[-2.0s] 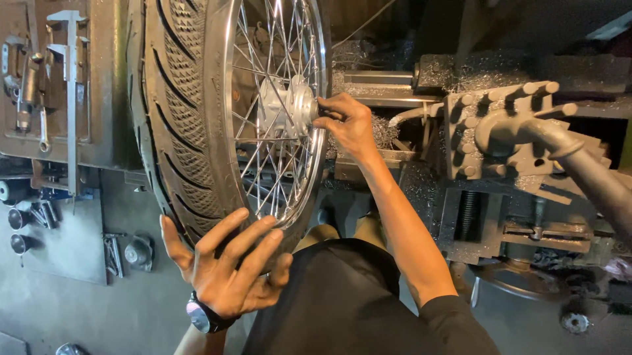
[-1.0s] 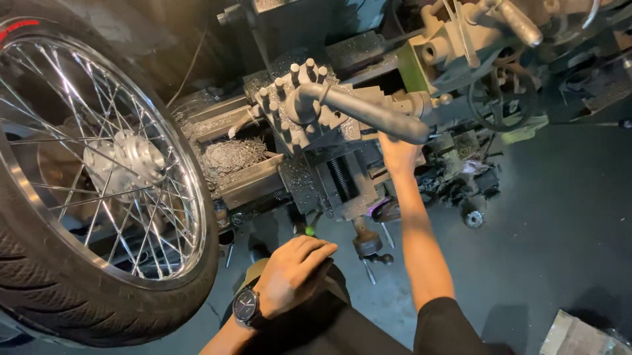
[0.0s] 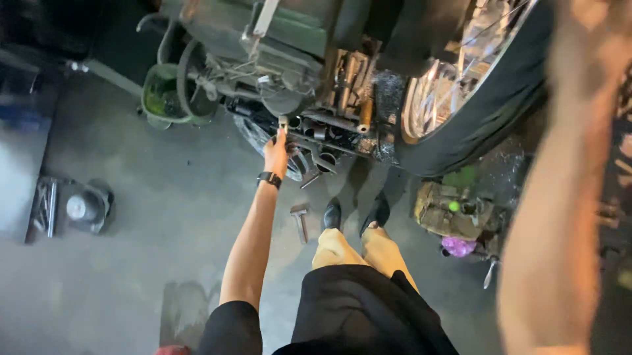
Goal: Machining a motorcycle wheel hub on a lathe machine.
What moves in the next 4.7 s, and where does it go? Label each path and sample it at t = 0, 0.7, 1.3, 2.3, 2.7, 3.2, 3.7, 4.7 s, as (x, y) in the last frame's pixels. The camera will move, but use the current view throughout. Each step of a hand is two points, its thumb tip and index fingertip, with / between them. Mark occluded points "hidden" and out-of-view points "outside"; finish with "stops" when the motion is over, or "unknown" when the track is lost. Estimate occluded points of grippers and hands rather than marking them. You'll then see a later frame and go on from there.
large lathe carriage handwheel: (542, 273) (542, 273) (521, 259) (499, 250) (518, 253) (506, 259) (538, 281) (543, 286)
left hand: (280, 130)/(288, 135) (285, 122)/(298, 134) (527, 293)/(523, 293) (552, 295)/(546, 297) (554, 294)/(548, 296) (551, 300)/(547, 303) (519, 270)/(498, 260) (490, 258)/(485, 258)
right hand: outside (447, 336)/(443, 336) (473, 253)/(472, 257) (475, 248)/(470, 253) (478, 265)/(474, 272) (463, 250)/(459, 252) (504, 284)/(506, 285) (530, 284)/(525, 278)

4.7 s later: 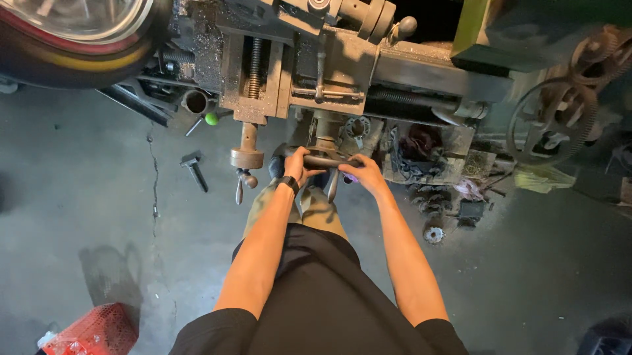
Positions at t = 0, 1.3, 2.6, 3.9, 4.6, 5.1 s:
left hand: (305, 149)/(311, 152) (313, 149)/(314, 158) (328, 149)/(288, 150) (307, 141)/(294, 146) (332, 145)/(329, 156) (326, 148)/(326, 154)
right hand: (341, 167)/(345, 163) (328, 166)/(339, 157) (326, 161)/(339, 160) (339, 161)/(348, 164) (331, 161)/(344, 158) (326, 161)/(341, 158)

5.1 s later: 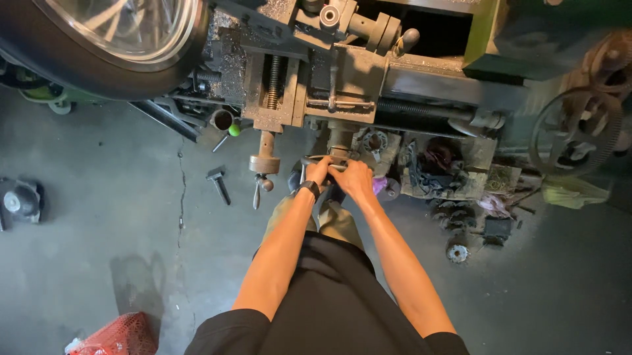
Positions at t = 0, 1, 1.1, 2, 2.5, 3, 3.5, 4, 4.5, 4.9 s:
left hand: (330, 157)/(331, 164) (314, 155)/(319, 158) (314, 154)/(320, 158) (329, 159)/(329, 164) (320, 156)/(322, 165) (315, 157)/(320, 163) (334, 156)/(331, 164) (330, 159)/(330, 165) stops
right hand: (329, 168)/(344, 166) (341, 172)/(354, 173) (339, 171)/(352, 172) (330, 171)/(347, 165) (353, 173)/(356, 170) (346, 172)/(357, 171) (339, 170)/(353, 171) (335, 171)/(352, 168) stops

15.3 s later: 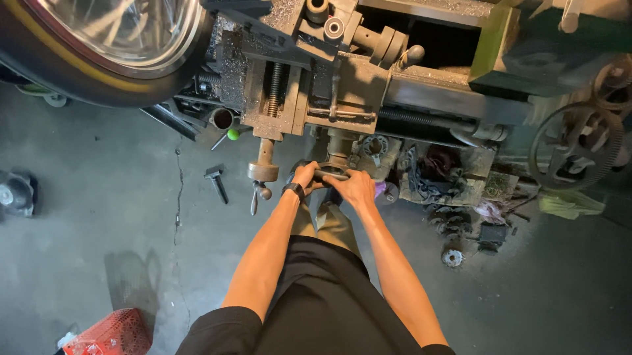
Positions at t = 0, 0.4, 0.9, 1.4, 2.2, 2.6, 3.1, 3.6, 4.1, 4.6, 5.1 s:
left hand: (318, 165)/(320, 169) (317, 165)/(319, 169) (315, 165)/(318, 169) (316, 165)/(318, 170) (319, 167)/(323, 172) (334, 176)/(323, 162) (340, 180)/(329, 171) (346, 181)/(334, 171) (346, 181)/(335, 169) (345, 181)/(336, 171) (329, 177)/(323, 158)
right hand: (324, 180)/(341, 173) (324, 180)/(342, 174) (323, 180)/(342, 174) (323, 180)/(343, 176) (326, 180)/(344, 178) (362, 169)/(363, 168) (366, 170)/(366, 164) (371, 166)/(370, 167) (355, 163)/(367, 164) (357, 166)/(360, 161) (360, 165)/(360, 160)

